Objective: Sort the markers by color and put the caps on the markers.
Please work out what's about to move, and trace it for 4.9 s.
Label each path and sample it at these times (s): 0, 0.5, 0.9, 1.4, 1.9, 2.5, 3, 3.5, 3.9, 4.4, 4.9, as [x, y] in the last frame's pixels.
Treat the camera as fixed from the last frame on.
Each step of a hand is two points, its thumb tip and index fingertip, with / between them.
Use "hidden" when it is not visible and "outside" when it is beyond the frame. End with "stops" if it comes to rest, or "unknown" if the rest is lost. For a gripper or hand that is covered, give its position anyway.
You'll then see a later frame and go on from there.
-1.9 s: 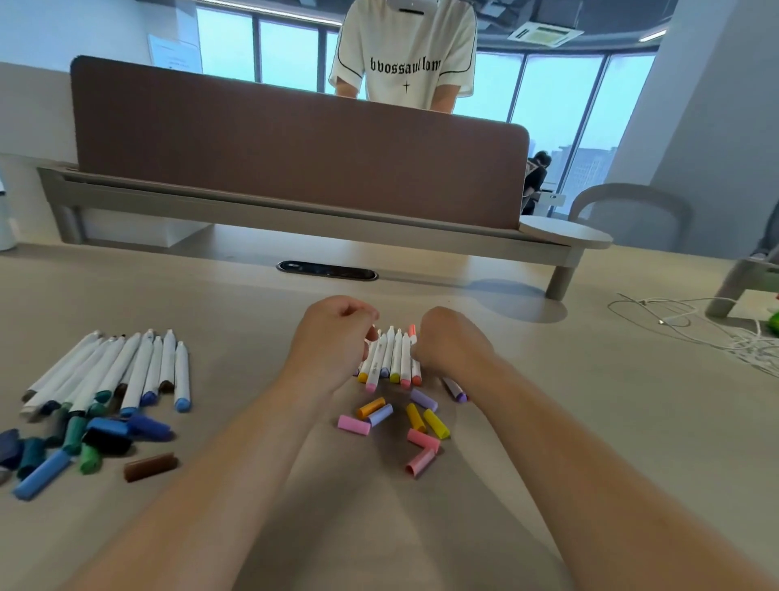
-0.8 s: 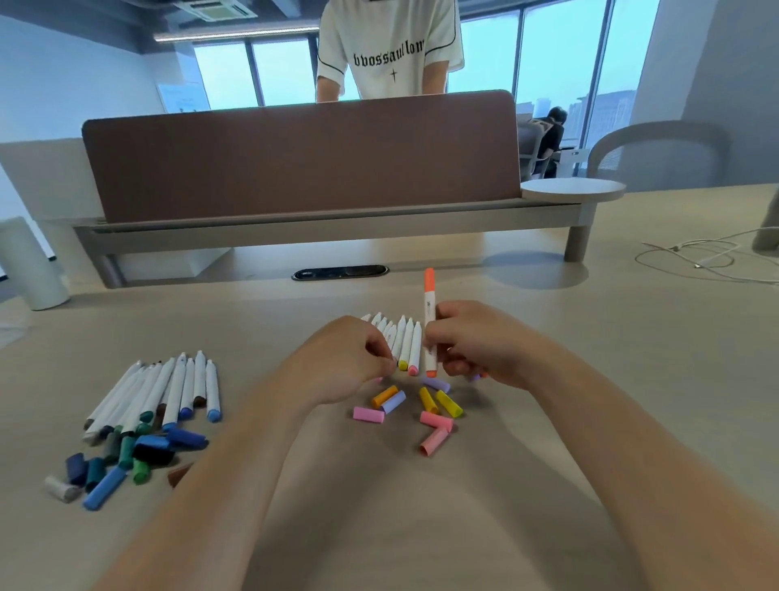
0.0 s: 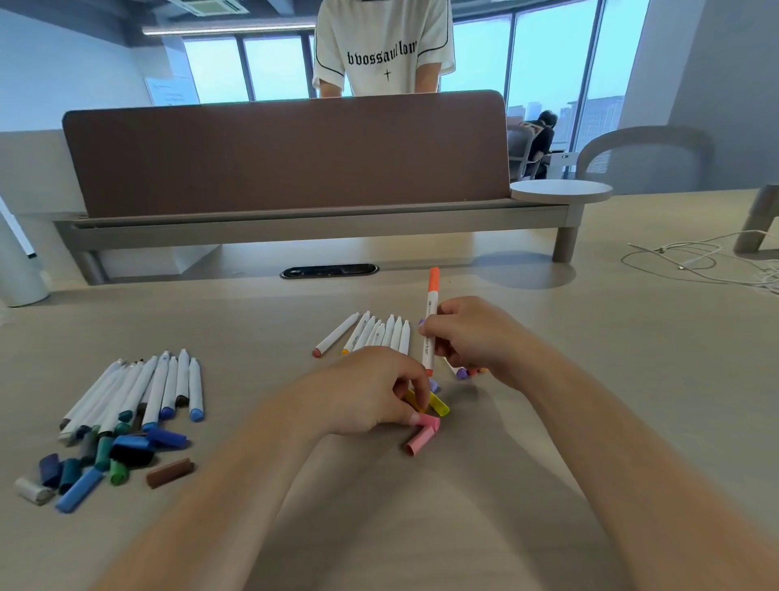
white marker with coral-orange cap: [431, 322] [428, 324] [439, 334] [440, 349] [441, 366] stops
white marker with salmon-pink end: [404, 336] [404, 336] [404, 336] [404, 336] [406, 342] [425, 330] [400, 335] [388, 355] [392, 352] [398, 361] [415, 331]
salmon-pink cap: [426, 420] [426, 420] [426, 420] [426, 420] [426, 420] [420, 419] [363, 307] [353, 305] [359, 306] [365, 322] [401, 297]
left hand: [427, 414]/[428, 408] [418, 403]/[410, 401] [394, 350]/[393, 357] [382, 336]/[388, 342] [369, 328]/[378, 335] [421, 413]/[410, 410] [363, 314]/[369, 296] [351, 309]/[359, 293] [343, 303]/[362, 309] [354, 299]/[358, 308] [355, 294]/[367, 276]
right hand: [421, 326]/[423, 341] [422, 330]/[426, 342] [429, 337]/[452, 348] [416, 336]/[421, 342] [408, 349]/[414, 358] [427, 344]/[431, 354] [403, 356]/[390, 349] [378, 354]/[379, 364] [381, 346]/[381, 356] [380, 355]/[381, 365] [407, 326]/[419, 329]

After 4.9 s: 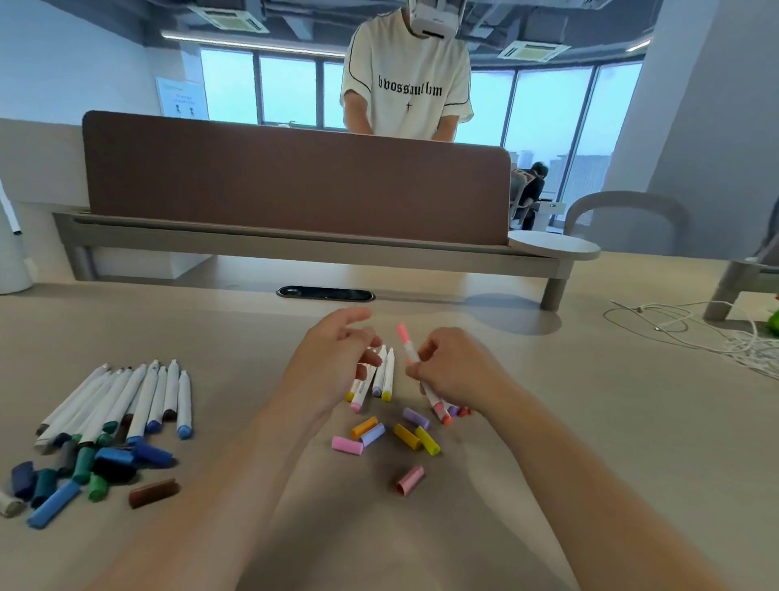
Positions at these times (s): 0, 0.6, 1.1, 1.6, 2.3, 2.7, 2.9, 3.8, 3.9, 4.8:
white marker with salmon-pink end: [421, 372] [424, 397] [428, 408] stops
salmon-pink cap: [403, 333] [412, 361] [412, 362] [413, 363] hidden hidden hidden hidden hidden hidden
white marker with lemon-yellow end: [388, 374] [388, 374] [398, 395] [439, 354] [411, 374] [395, 395] [395, 396] [410, 366] [408, 373] hidden
lemon-yellow cap: [427, 441] [427, 441] [427, 441] [434, 448] [355, 335] [353, 335] [358, 339] [394, 334] [395, 343] hidden
white marker with periwinkle end: [380, 372] [380, 372] [380, 372] [380, 372] [380, 372] [380, 372] [380, 372] [380, 372] [380, 372] [383, 391]
left hand: [361, 326]/[374, 309] [347, 336]/[369, 339] [345, 331]/[368, 336] [443, 436]/[418, 426] [359, 350]/[355, 336] [351, 336]/[349, 324] [354, 336]/[354, 326] [344, 332]/[359, 333] [346, 334]/[362, 338] [339, 333]/[359, 337]
right hand: [406, 361]/[417, 366] [421, 368]/[424, 373] [380, 386]/[391, 378] [432, 363]/[438, 371] [407, 374]/[419, 383] [385, 393]/[384, 398] [384, 393]/[384, 399] [407, 358]/[423, 372] [410, 364]/[422, 370] [378, 378]/[382, 373]

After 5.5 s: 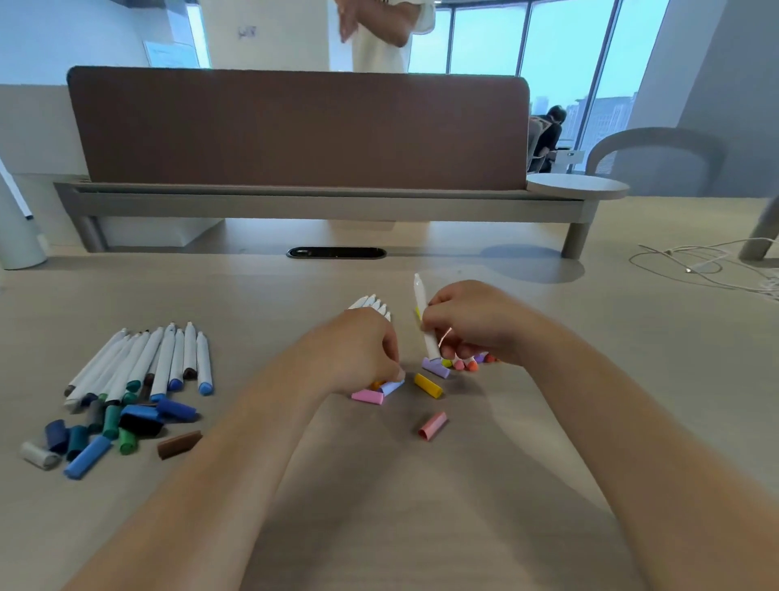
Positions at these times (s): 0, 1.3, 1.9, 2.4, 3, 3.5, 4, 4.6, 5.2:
white marker with periwinkle end: [426, 319] [398, 341] [405, 339] [417, 315] [421, 336] [426, 340] [431, 345] stops
periwinkle cap: [392, 386] [369, 285] [378, 295] [398, 276] [410, 310] hidden hidden hidden hidden
white marker with bright pink end: [379, 340] [379, 340] [379, 340] [379, 340] [379, 340] [386, 353] [403, 311] [398, 317] [377, 343]
bright pink cap: [368, 396] [368, 396] [368, 396] [368, 396] [368, 396] [368, 396] [375, 399] [365, 301] [348, 286]
left hand: [401, 367]/[392, 371] [364, 283]/[375, 280] [372, 286]/[376, 285] [356, 278]/[367, 281] [356, 281]/[372, 287] [339, 279]/[351, 283] [385, 404]/[362, 389] [360, 304]/[364, 297] [345, 289]/[350, 282]
right hand: [435, 329]/[435, 334] [395, 351]/[403, 354] [390, 340]/[400, 345] [412, 307]/[425, 322] [421, 326]/[430, 331] [363, 343]/[382, 353] [406, 319]/[411, 340] [401, 326]/[399, 332] [371, 342]/[373, 349]

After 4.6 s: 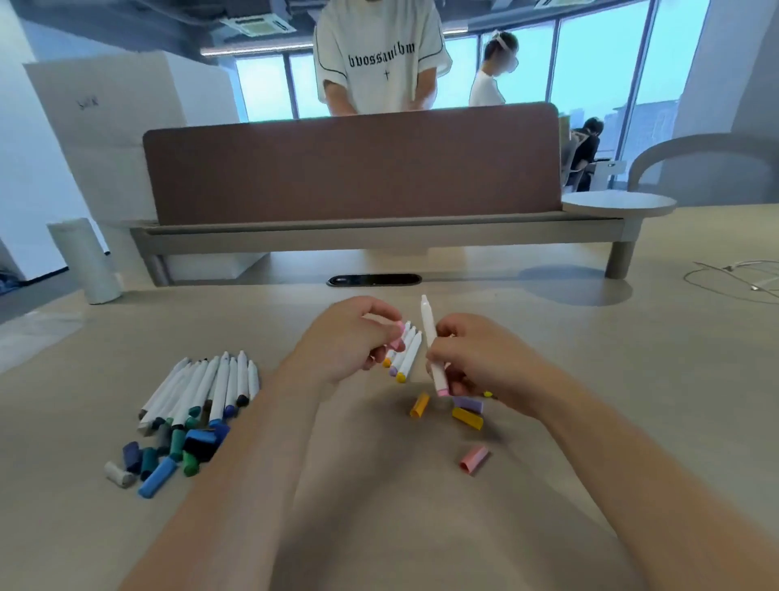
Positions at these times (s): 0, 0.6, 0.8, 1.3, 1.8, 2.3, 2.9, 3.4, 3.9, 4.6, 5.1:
white marker with bright pink end: [433, 346] [413, 373] [413, 366] [430, 333] [444, 366] [449, 359] stops
bright pink cap: [400, 329] [385, 316] [392, 319] [415, 293] [435, 336] stops
white marker with golden-yellow end: [409, 357] [409, 357] [409, 357] [409, 357] [409, 357] [392, 366] [467, 335] [497, 338] [507, 337] [433, 354] [441, 358]
golden-yellow cap: [467, 418] [467, 418] [467, 418] [467, 418] [467, 418] [467, 418] [467, 418] [470, 414] [470, 424] [393, 309] [403, 318]
left hand: [396, 332]/[400, 326] [381, 318]/[386, 312] [384, 314]/[387, 312] [385, 304]/[385, 284] [383, 311]/[395, 320] [370, 308]/[385, 314] [468, 383]/[447, 388] [475, 423]/[474, 409] [472, 421]/[467, 417] [383, 310]/[395, 307] [397, 316]/[398, 305]
right hand: [436, 354]/[435, 359] [407, 370]/[410, 377] [402, 362]/[408, 375] [427, 334]/[432, 348] [441, 348]/[449, 344] [402, 355]/[416, 352] [466, 339]/[473, 354] [473, 342]/[483, 356] [480, 335]/[490, 346] [433, 362]/[437, 373] [432, 368]/[428, 377]

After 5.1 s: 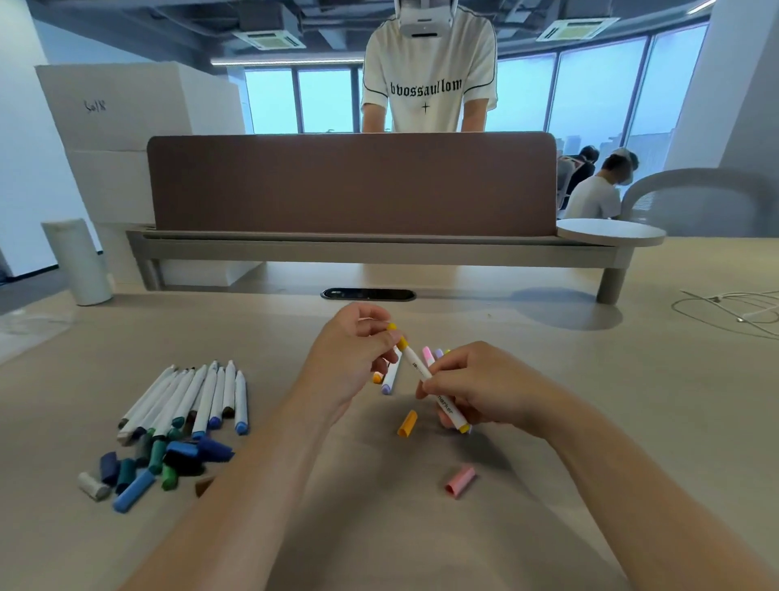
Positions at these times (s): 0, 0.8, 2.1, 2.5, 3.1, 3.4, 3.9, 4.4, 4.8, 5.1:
white marker with golden-yellow end: [433, 383] [426, 365] [429, 392] stops
golden-yellow cap: [397, 336] [410, 336] hidden [418, 353] stops
white marker with lavender end: [391, 374] [391, 374] [455, 344] [474, 351] [425, 385] [423, 392] [420, 381] [422, 377] [427, 400] [427, 400]
lavender cap: [459, 425] [459, 425] [459, 425] [455, 431] [385, 335] [391, 336] [391, 342] [403, 348] hidden hidden
left hand: [392, 334]/[393, 324] [369, 325]/[380, 321] [436, 387]/[437, 393] [467, 432]/[454, 431] [379, 331]/[387, 325] [384, 329]/[392, 326] [380, 331]/[387, 335] [349, 329]/[363, 334] [345, 326]/[357, 332] [341, 322]/[354, 327]
right hand: [424, 388]/[419, 398] [424, 368]/[443, 374] [456, 354]/[463, 374] [468, 357]/[488, 376] [422, 392]/[424, 395] [419, 399]/[420, 405] [405, 372]/[411, 386] [427, 386]/[434, 392] [373, 359]/[387, 356] [383, 366]/[390, 357]

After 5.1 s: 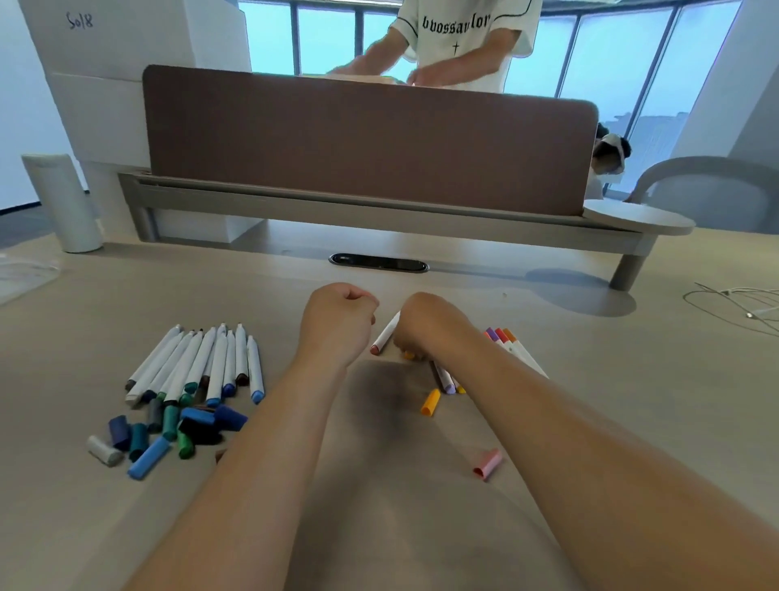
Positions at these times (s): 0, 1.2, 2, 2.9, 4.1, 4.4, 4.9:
white marker with orange end: [409, 353] [441, 363] [443, 373] [433, 360] [453, 401] stops
orange cap: [431, 402] [398, 304] [418, 319] [424, 327] [434, 353] stops
white marker with dusty-rose end: [386, 333] hidden hidden [395, 325] [387, 410] [403, 420] [399, 422]
dusty-rose cap: [488, 464] [488, 464] [488, 464] [488, 464] [469, 379] [464, 356] [445, 372]
left hand: [366, 294]/[379, 299] [393, 303]/[400, 295] [412, 313]/[417, 310] [383, 332]/[371, 343] [362, 455]/[376, 437] [373, 467]/[387, 444] [376, 459]/[387, 442]
right hand: [400, 340]/[408, 331] [423, 357]/[428, 366] [418, 357]/[418, 365] [421, 353]/[433, 350] [474, 444]/[473, 418] [479, 335]/[472, 346] [451, 348]/[449, 358]

